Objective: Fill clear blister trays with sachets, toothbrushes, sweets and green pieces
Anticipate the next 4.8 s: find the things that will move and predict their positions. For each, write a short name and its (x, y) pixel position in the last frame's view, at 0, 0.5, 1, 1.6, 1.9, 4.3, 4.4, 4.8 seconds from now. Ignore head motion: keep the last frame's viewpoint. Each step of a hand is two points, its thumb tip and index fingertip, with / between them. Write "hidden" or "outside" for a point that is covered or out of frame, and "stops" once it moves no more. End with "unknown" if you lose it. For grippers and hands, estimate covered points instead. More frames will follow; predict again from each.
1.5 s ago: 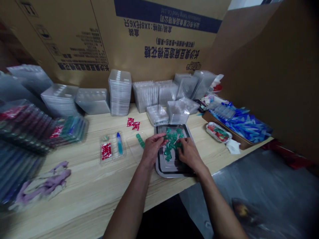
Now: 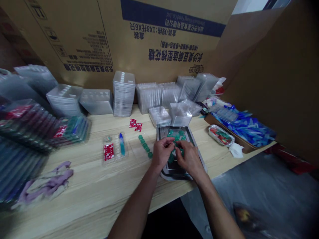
left hand: (175, 144)/(176, 139) (177, 148)/(180, 139) (172, 135)/(177, 143) (177, 142)/(174, 140) (177, 142)/(173, 140) (166, 137)/(165, 134) (167, 138)/(168, 135) (169, 147)/(172, 141)
right hand: (178, 148)/(176, 145) (183, 145)/(181, 148) (181, 145)/(178, 147) (178, 146)/(179, 144) (177, 146)/(178, 145) (227, 131)/(225, 125) (226, 134)/(223, 124) (195, 144)/(188, 135)

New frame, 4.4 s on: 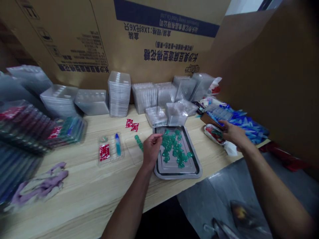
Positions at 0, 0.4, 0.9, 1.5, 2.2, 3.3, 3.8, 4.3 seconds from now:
clear insert with a row of green pieces: (141, 145) (141, 145) (141, 145) (141, 145) (141, 145) (124, 127) (107, 145) (113, 148)
left hand: (162, 137)/(163, 135) (165, 146)/(169, 140) (162, 139)/(164, 135) (164, 137)/(164, 136) (165, 147)/(167, 146) (117, 129)/(122, 128) (98, 131)/(102, 131) (103, 135)/(105, 133)
right hand: (221, 133)/(218, 123) (190, 143)/(184, 135) (183, 139)/(179, 133) (173, 138)/(170, 134) (174, 142)/(171, 141) (173, 144)/(169, 142) stops

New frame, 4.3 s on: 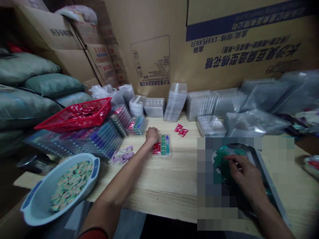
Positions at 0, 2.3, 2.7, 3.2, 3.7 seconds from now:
clear blister tray with red sachet and blue toothbrush: (162, 146) (138, 122) (137, 122) (138, 121) (135, 122)
clear insert with a row of green pieces: (163, 145) (140, 121) (139, 121) stops
left hand: (158, 132)/(159, 131) (142, 125)/(136, 119) (141, 123)/(137, 119) (145, 126)/(141, 116) (181, 136)/(183, 129)

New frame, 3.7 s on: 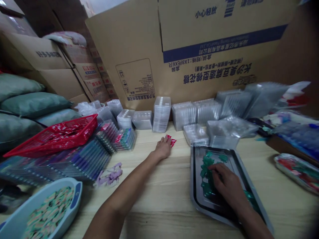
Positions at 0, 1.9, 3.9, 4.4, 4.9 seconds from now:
purple and white cloth: (109, 177) (109, 177) (109, 177) (143, 153) (164, 138)
left hand: (169, 148)/(172, 140) (168, 167)/(169, 160) unknown
right hand: (213, 170)/(208, 170) (232, 164)/(230, 163) unknown

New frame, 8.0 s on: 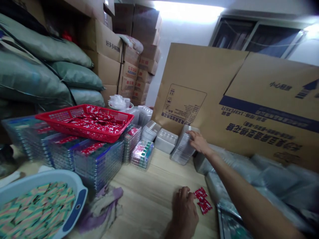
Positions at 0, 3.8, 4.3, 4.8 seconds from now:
tall stack of clear blister trays: (185, 145) (188, 142) (191, 145) (192, 142)
sideways stack of clear blister trays: (205, 161) (205, 161) (205, 161) (212, 159)
left hand: (191, 206)/(196, 200) (193, 142)/(191, 132) (194, 143)/(196, 138) (196, 141)/(197, 136)
right hand: (191, 140)/(187, 132) (196, 136)/(193, 138) (210, 147)/(207, 145) (208, 150)/(210, 145)

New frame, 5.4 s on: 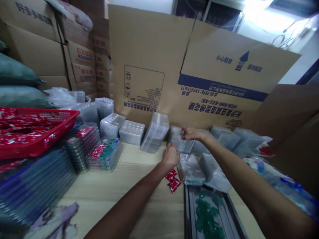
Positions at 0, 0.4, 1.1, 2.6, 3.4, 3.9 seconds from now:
sideways stack of clear blister trays: (181, 141) (183, 139) (184, 141) (189, 140) stops
left hand: (177, 151)/(176, 146) (177, 143)/(170, 136) (182, 136)/(182, 136) (190, 138)/(184, 129) (189, 140)/(183, 131) (189, 137)/(184, 132)
right hand: (182, 139)/(181, 133) (184, 139)/(180, 132) (196, 136)/(192, 134) (193, 154)/(194, 138) (196, 154)/(193, 138) (195, 154)/(194, 137)

